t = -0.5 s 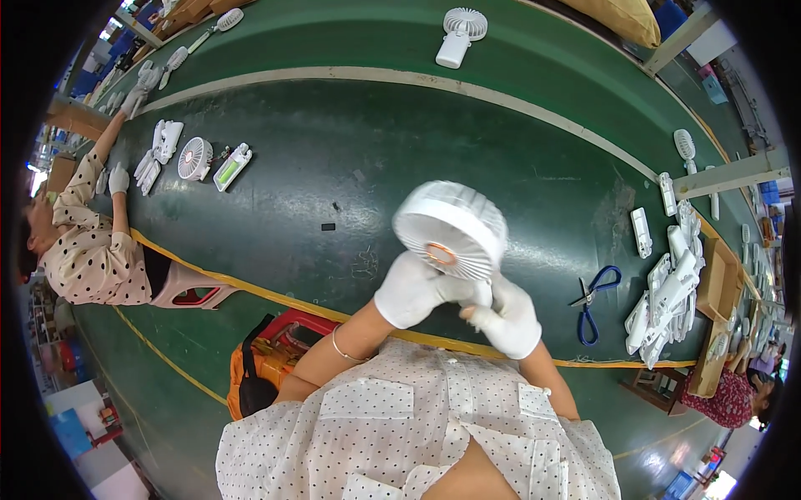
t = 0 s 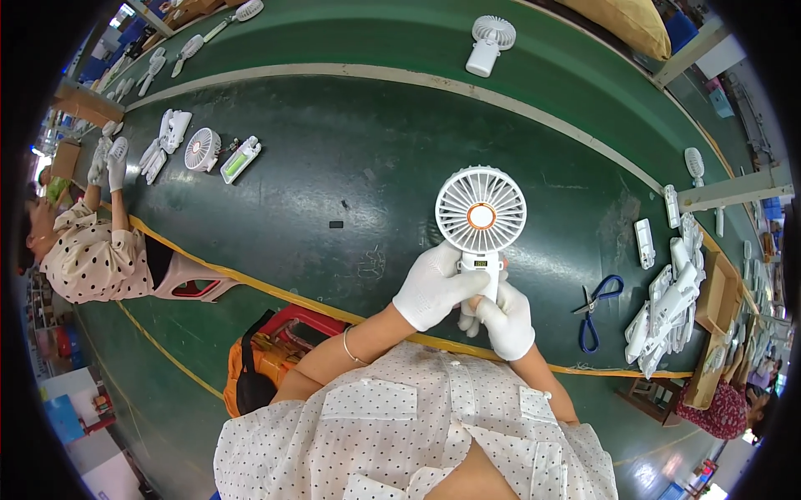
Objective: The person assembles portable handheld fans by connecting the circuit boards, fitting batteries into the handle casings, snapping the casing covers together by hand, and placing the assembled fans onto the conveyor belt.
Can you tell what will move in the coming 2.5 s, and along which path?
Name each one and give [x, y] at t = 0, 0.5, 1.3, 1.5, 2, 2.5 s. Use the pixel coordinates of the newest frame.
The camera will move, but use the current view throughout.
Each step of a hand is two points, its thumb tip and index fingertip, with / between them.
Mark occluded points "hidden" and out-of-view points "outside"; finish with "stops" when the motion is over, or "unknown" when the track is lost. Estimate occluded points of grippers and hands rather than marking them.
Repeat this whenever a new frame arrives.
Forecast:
assembled white handheld fan: [481, 234] [608, 115] [655, 118] stops
round white fan head: [202, 149] [202, 149] [463, 188] [524, 179] [573, 184] [508, 212]
white handle casing with green battery: [240, 159] [236, 153] [494, 312] [498, 308] [473, 265] [480, 281]
left hand: [485, 274]/[494, 249] [266, 161]/[253, 152] [475, 311]/[484, 301] [482, 306]/[487, 296] [481, 261]/[487, 235] [490, 268]/[494, 257]
right hand: [473, 296]/[464, 297] [615, 152]/[623, 131] [498, 193]/[458, 203] [550, 186]/[503, 181] [581, 200]/[545, 171] [510, 234]/[500, 213]

